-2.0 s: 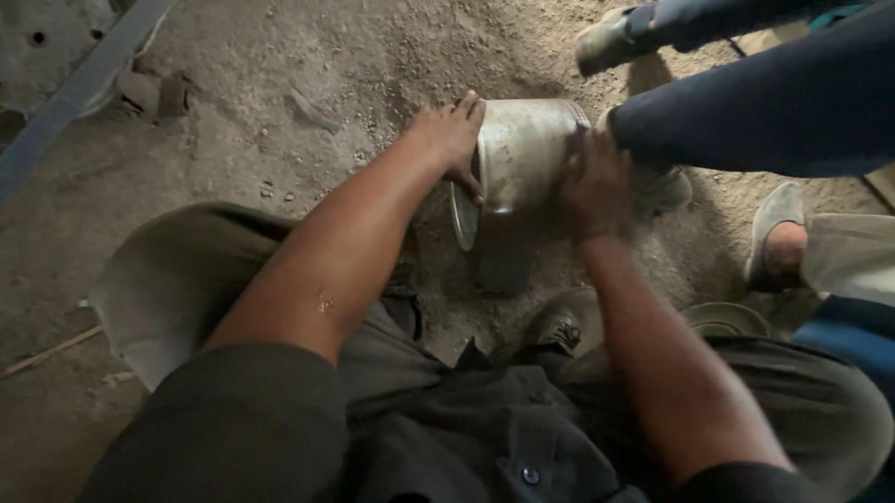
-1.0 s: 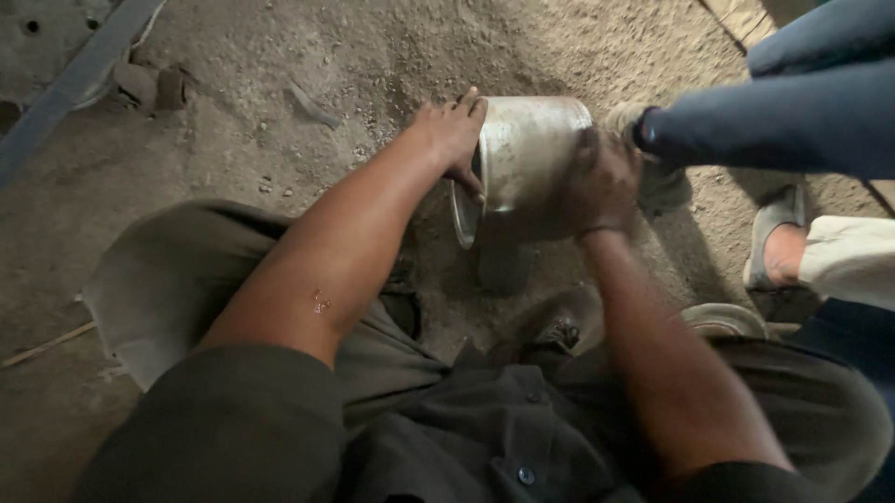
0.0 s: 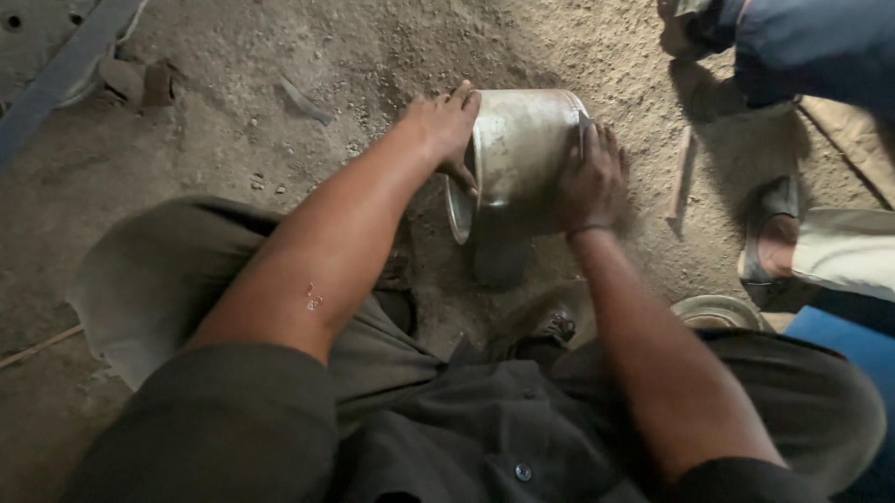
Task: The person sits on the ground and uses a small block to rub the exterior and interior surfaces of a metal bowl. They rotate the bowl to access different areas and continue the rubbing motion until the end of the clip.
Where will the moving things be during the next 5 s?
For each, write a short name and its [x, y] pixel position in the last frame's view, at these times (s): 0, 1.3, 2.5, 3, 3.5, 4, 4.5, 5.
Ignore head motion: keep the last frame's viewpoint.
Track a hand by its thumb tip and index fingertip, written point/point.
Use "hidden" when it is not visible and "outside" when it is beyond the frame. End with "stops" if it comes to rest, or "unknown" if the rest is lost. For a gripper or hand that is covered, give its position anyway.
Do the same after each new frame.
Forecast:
cylindrical metal bowl: [520, 161] [526, 159] [521, 160] [518, 162] [519, 162] [517, 158] [509, 158] [490, 138]
small dark sanding block: [583, 136] [477, 166] [590, 158] [579, 157] [595, 153] [579, 146] [574, 179] [568, 179]
left hand: [468, 199]/[474, 88] [462, 190]/[479, 88] [463, 197]/[478, 93] [454, 178]/[474, 91] [447, 160]/[478, 90] [450, 156]/[474, 89] [467, 182]/[483, 127] [503, 222]/[523, 153]
right hand: [569, 144]/[575, 129] [499, 194]/[497, 160] [569, 175]/[589, 150] [558, 188]/[572, 157] [573, 174]/[591, 142] [560, 181]/[570, 152] [596, 153]/[607, 150] [587, 154]/[567, 163]

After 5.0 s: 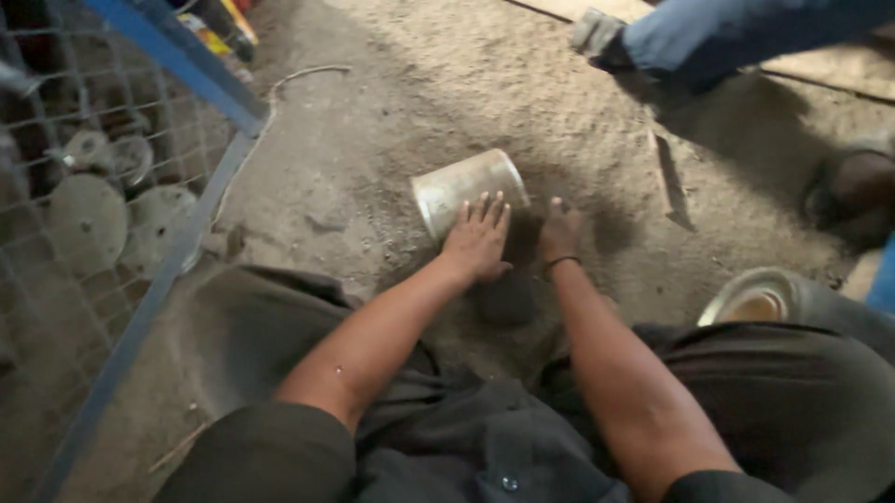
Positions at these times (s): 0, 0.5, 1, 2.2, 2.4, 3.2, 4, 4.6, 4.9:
cylindrical metal bowl: [468, 203] [472, 210] [482, 210] [430, 231] [430, 234] [500, 202] [496, 208] [514, 222] [516, 225]
small dark sanding block: [550, 212] [543, 198] [548, 200] [510, 225] [506, 239] [578, 188] [472, 230] [477, 271] [456, 246]
left hand: [506, 268]/[502, 204] [460, 201]/[408, 174] [453, 200]/[443, 207] [352, 222]/[350, 230] [351, 219]/[349, 215] [425, 190]/[434, 207] [437, 209]/[451, 227] [462, 203]/[448, 211] [466, 204]/[450, 211]
right hand: [555, 185]/[546, 200] [550, 185]/[538, 184] [558, 187]/[548, 195] [515, 213]/[508, 217] [511, 223]/[502, 226] [576, 180]/[572, 175] [478, 247]/[464, 225] [490, 296]/[469, 262] [472, 271]/[449, 240]

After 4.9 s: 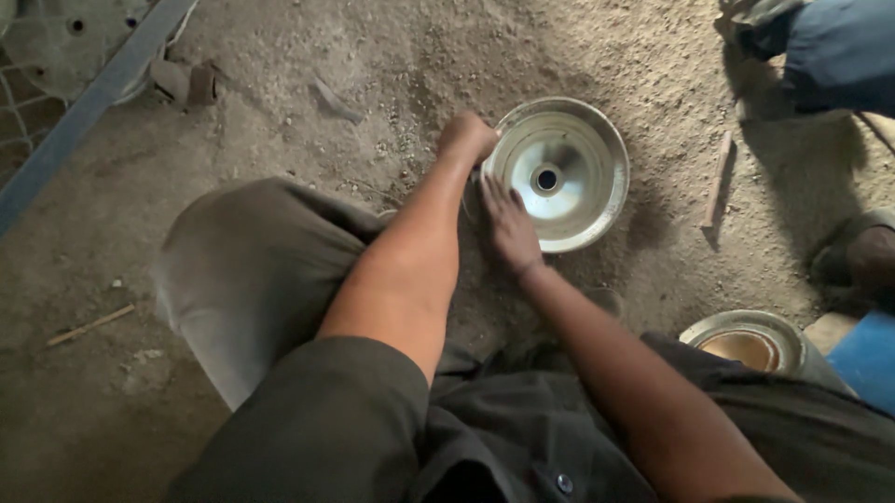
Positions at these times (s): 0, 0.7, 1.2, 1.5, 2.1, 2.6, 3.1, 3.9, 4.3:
small dark sanding block: [487, 184] [487, 207] [495, 225] [481, 183] [499, 199] [504, 213] [501, 209] [524, 242] [517, 240]
right hand: [493, 217]/[482, 175] [492, 242]/[481, 195] [511, 254]/[486, 211] [500, 225]/[479, 183] [503, 232]/[494, 192] [507, 247]/[504, 231] [505, 240]/[499, 225] [531, 257]/[514, 241] [523, 259]/[503, 233]

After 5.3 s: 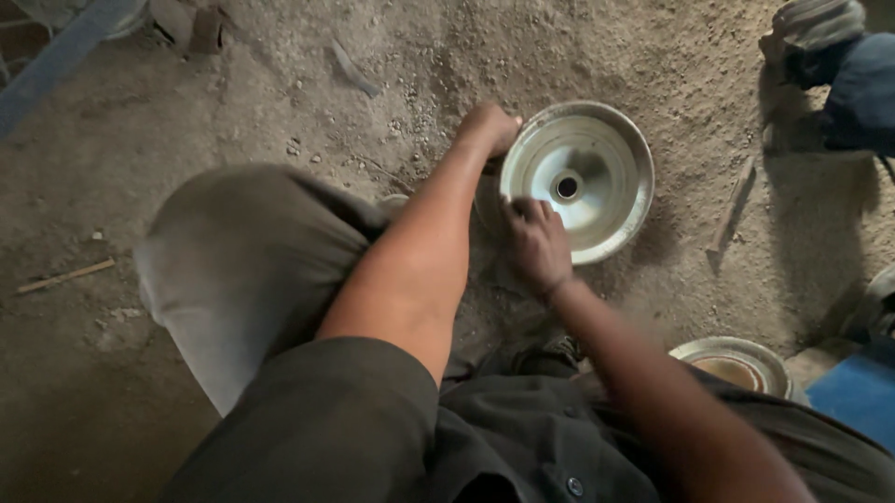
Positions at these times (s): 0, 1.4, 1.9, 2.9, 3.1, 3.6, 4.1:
small dark sanding block: [519, 208] hidden hidden [575, 102] [573, 107] [569, 119] [602, 131]
left hand: [525, 118]/[503, 122] [483, 180]/[475, 168] [488, 194]/[480, 185] [487, 193]/[467, 155] [488, 193]/[477, 165] [491, 189]/[469, 155] [493, 190]/[471, 148]
right hand: [517, 225]/[505, 199] [537, 129]/[535, 109] [545, 129]/[549, 109] [560, 113]/[566, 89] [533, 122]/[529, 92] [559, 107]/[586, 91] [598, 116]/[615, 114]

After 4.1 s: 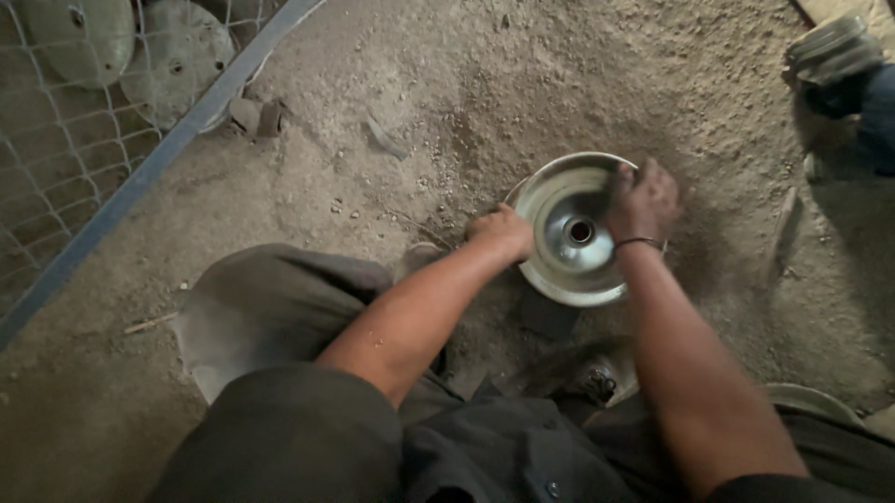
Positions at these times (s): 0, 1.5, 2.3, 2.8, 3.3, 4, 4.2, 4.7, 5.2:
small dark sanding block: [624, 176] hidden [645, 188] [675, 238] [679, 224] [669, 188] [683, 222] [671, 194] [653, 170]
left hand: [517, 239]/[495, 199] [517, 238]/[500, 208] [526, 245]/[505, 200] [563, 210]/[537, 158] [573, 217]/[567, 157] [587, 218]/[570, 157] [587, 219]/[571, 157] [584, 216]/[571, 156] [579, 206]/[574, 152]
right hand: [617, 163]/[636, 158] [553, 184]/[558, 154] [623, 207]/[642, 171] [652, 240]/[691, 223] [647, 225]/[686, 233] [645, 196]/[683, 199] [654, 223]/[691, 226] [648, 203]/[679, 199] [638, 184]/[664, 178]

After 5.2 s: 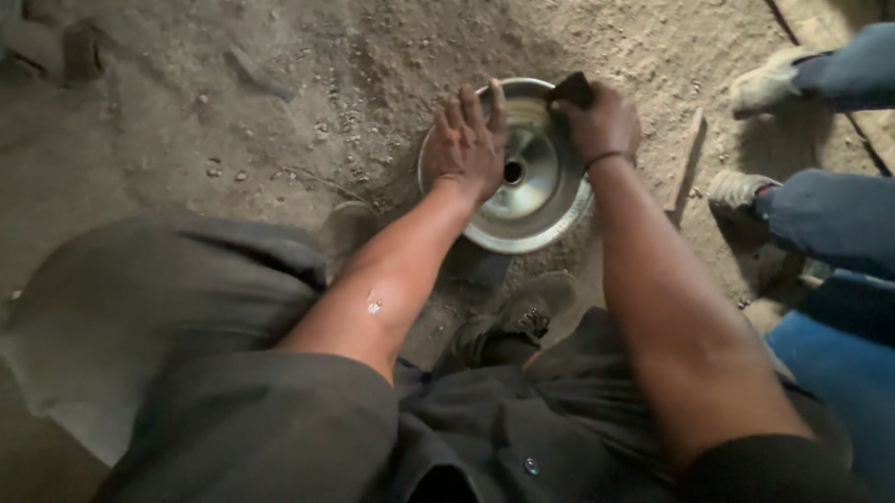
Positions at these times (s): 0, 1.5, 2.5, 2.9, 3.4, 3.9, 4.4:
small dark sanding block: [572, 92] [602, 137] [609, 170] [608, 151] [594, 119] [588, 108] [587, 104]
left hand: [500, 138]/[490, 74] [510, 150]/[496, 84] [512, 152]/[497, 83] [509, 148]/[495, 78] [507, 146]/[494, 78] [508, 143]/[496, 74] [505, 137]/[496, 72]
right hand: [558, 108]/[583, 101] [577, 140]/[599, 142] [587, 158]/[606, 156] [584, 143]/[602, 142] [571, 123]/[596, 116] [571, 121]/[592, 123] [569, 112]/[594, 118]

